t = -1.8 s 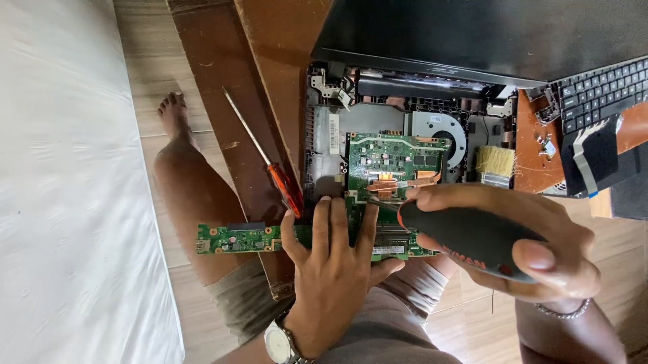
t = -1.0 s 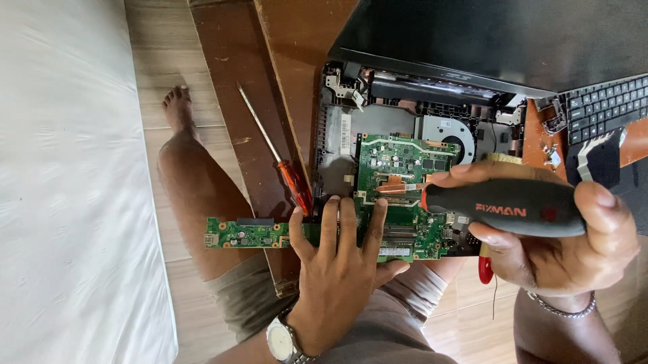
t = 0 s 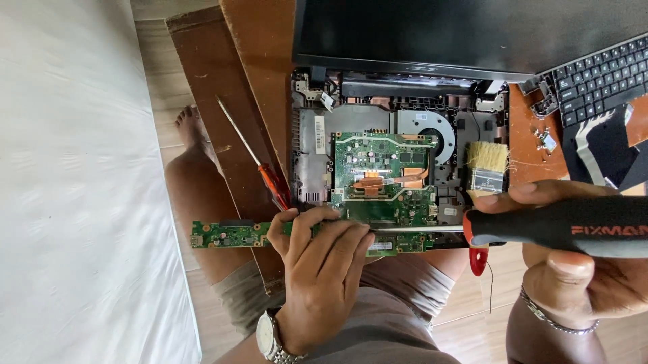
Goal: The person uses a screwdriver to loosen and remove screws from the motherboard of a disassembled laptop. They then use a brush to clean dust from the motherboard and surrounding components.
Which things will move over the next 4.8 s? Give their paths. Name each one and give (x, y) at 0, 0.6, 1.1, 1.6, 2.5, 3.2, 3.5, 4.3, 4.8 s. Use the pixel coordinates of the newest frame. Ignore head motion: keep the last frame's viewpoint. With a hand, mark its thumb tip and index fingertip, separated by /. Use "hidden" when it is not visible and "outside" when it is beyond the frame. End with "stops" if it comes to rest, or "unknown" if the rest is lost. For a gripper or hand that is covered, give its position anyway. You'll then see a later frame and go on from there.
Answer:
black and red Fixman screwdriver: (542, 225) (559, 226) (555, 219) (553, 228) (553, 227) (551, 226) (550, 225) (534, 219) (542, 225)
tiny screw: hidden (381, 257) (377, 256) (375, 255) (370, 250) (371, 250) hidden hidden hidden
left hand: (372, 235)/(367, 233) (381, 258)/(380, 253) (378, 258)/(375, 254) (375, 259)/(371, 252) (378, 259)/(367, 247) (374, 254)/(370, 249) (378, 256)/(364, 244) (369, 243)/(361, 235) (373, 246)/(363, 242)
right hand: (546, 251)/(524, 187) (611, 252)/(610, 202) (541, 231)/(608, 190) (539, 235)/(545, 212) (542, 237)/(566, 209) (535, 240)/(586, 207) (538, 235)/(555, 214) (517, 221)/(521, 198) (523, 229)/(526, 207)

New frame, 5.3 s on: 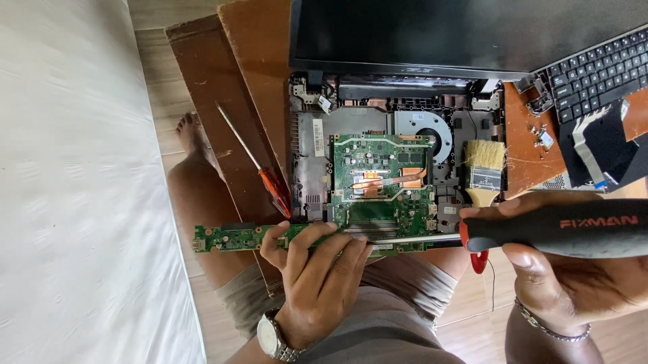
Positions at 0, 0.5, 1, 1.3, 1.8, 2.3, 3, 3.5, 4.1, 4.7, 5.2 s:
black and red Fixman screwdriver: (537, 229) (534, 228) (536, 231) (536, 233) (538, 233) (530, 197) (484, 165) (477, 165) (488, 173) (537, 209) outside
left hand: (372, 246)/(363, 246) (373, 250)/(362, 243) (372, 252)/(365, 250) (373, 258)/(365, 253) (376, 254)/(364, 251) (387, 243)/(357, 199) (405, 253)/(351, 184) (407, 251)/(350, 181) (405, 249)/(344, 186) (372, 223)/(365, 200) (435, 297)/(433, 289)
right hand: (489, 238)/(508, 198) (501, 235)/(514, 208) (502, 235)/(515, 215) (496, 231)/(514, 209) (507, 228)/(521, 210) (503, 193)/(520, 185) (451, 173)/(465, 140) (450, 192)/(444, 146) (460, 215)/(440, 204) (519, 228)/(512, 186) (631, 313)/(620, 288)

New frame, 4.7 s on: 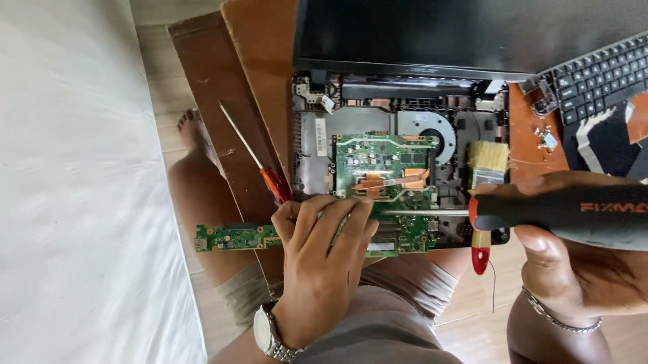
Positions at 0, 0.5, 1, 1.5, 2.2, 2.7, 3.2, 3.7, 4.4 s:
black and red Fixman screwdriver: (542, 212) outside outside outside outside outside outside (497, 180) (477, 150)
tiny screw: hidden (440, 294) (476, 325) (468, 296) (432, 256) (439, 248) hidden hidden hidden
left hand: (375, 224)/(369, 201) (438, 299)/(436, 291) (470, 341)/(472, 319) (465, 306)/(470, 283) (429, 262)/(433, 252) (440, 250)/(444, 246) (383, 224)/(381, 204) (360, 226)/(354, 203) (379, 228)/(352, 180)
right hand: (523, 231)/(516, 189) (635, 319)/(624, 294) outside outside outside outside outside (468, 188)/(622, 145) (441, 169)/(574, 118)

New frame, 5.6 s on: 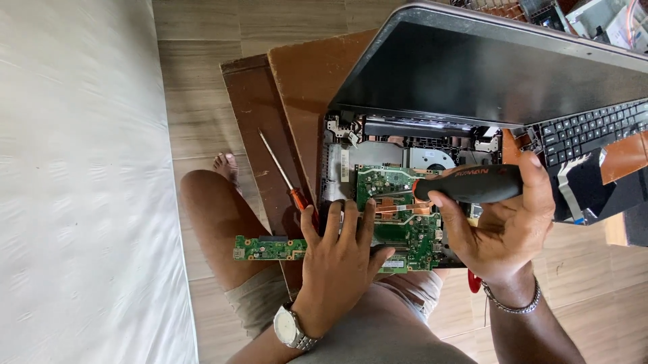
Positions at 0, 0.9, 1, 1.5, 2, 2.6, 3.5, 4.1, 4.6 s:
black and red Fixman screwdriver: (461, 185) (453, 187) (452, 187) (458, 185) (458, 185) (454, 188) (427, 204) (443, 199) (444, 192)
left hand: (395, 248)/(369, 204) (394, 250)/(370, 205) (395, 249)/(369, 206) (394, 248)/(369, 205) (395, 249)/(369, 204) (394, 248)/(369, 205) (381, 260)/(360, 218) (376, 270)/(359, 224) (375, 270)/(358, 225)
right hand: (436, 195)/(529, 165) (427, 197)/(518, 162) (428, 196)/(519, 160) (434, 192)/(525, 155) (435, 194)/(526, 159) (430, 196)/(516, 161) (452, 228)/(458, 190) (455, 216)/(487, 179) (466, 213)/(499, 166)

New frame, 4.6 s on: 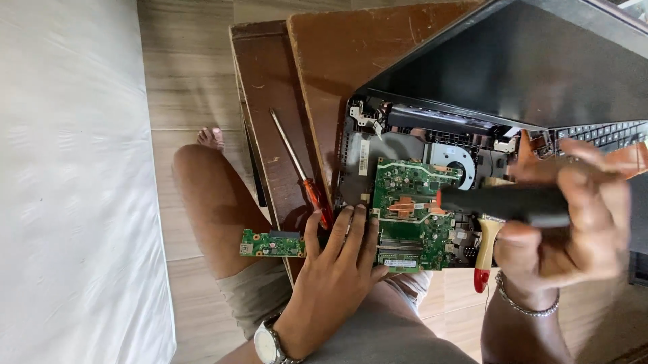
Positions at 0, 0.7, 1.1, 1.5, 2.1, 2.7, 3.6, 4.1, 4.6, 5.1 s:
black and red Fixman screwdriver: (494, 202) (488, 208) (492, 203) (568, 252) (628, 294) (562, 232) (555, 231) (586, 354) (580, 352) (608, 298)
left hand: (388, 270)/(374, 223) (390, 267)/(375, 224) (386, 267)/(374, 223) (382, 263)/(374, 222) (396, 241)/(382, 197) (391, 272)/(383, 201) (453, 264)/(454, 231) (523, 352)/(515, 341) (520, 345)/(521, 344) (457, 264)/(465, 257)
right hand: (516, 227)/(568, 181) (511, 238)/(553, 202) (480, 223)/(548, 179) (560, 264)/outside outside (553, 214)/(558, 206) (548, 215)/(542, 217) (551, 346)/(545, 349) outside/(520, 338) outside

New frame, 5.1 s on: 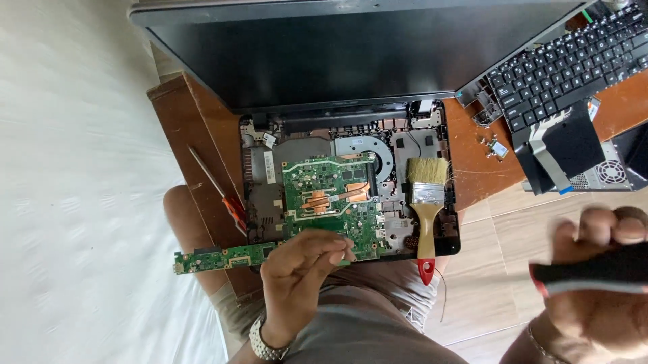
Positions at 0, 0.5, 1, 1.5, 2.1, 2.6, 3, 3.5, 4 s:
black and red Fixman screwdriver: (577, 275) (524, 260) (522, 264) (523, 263) (523, 255) (509, 245) stops
tiny screw: hidden (356, 254) (355, 261) (359, 263) (365, 266) (358, 263) (353, 262) (352, 259) hidden
left hand: (339, 252)/(346, 245) (355, 263)/(355, 252) (357, 267)/(351, 255) (358, 269)/(354, 265) (362, 277)/(360, 268) (357, 272)/(357, 265) (354, 269)/(352, 265) (352, 269)/(352, 262) (358, 268)/(345, 263)
right hand: outside/(638, 235) (598, 294)/(588, 238) (594, 296)/(586, 241) (588, 290)/(582, 227) (582, 284)/(643, 213) (498, 251)/(623, 218) (503, 254)/(625, 223) (495, 256)/(620, 225) (500, 253)/(624, 223)

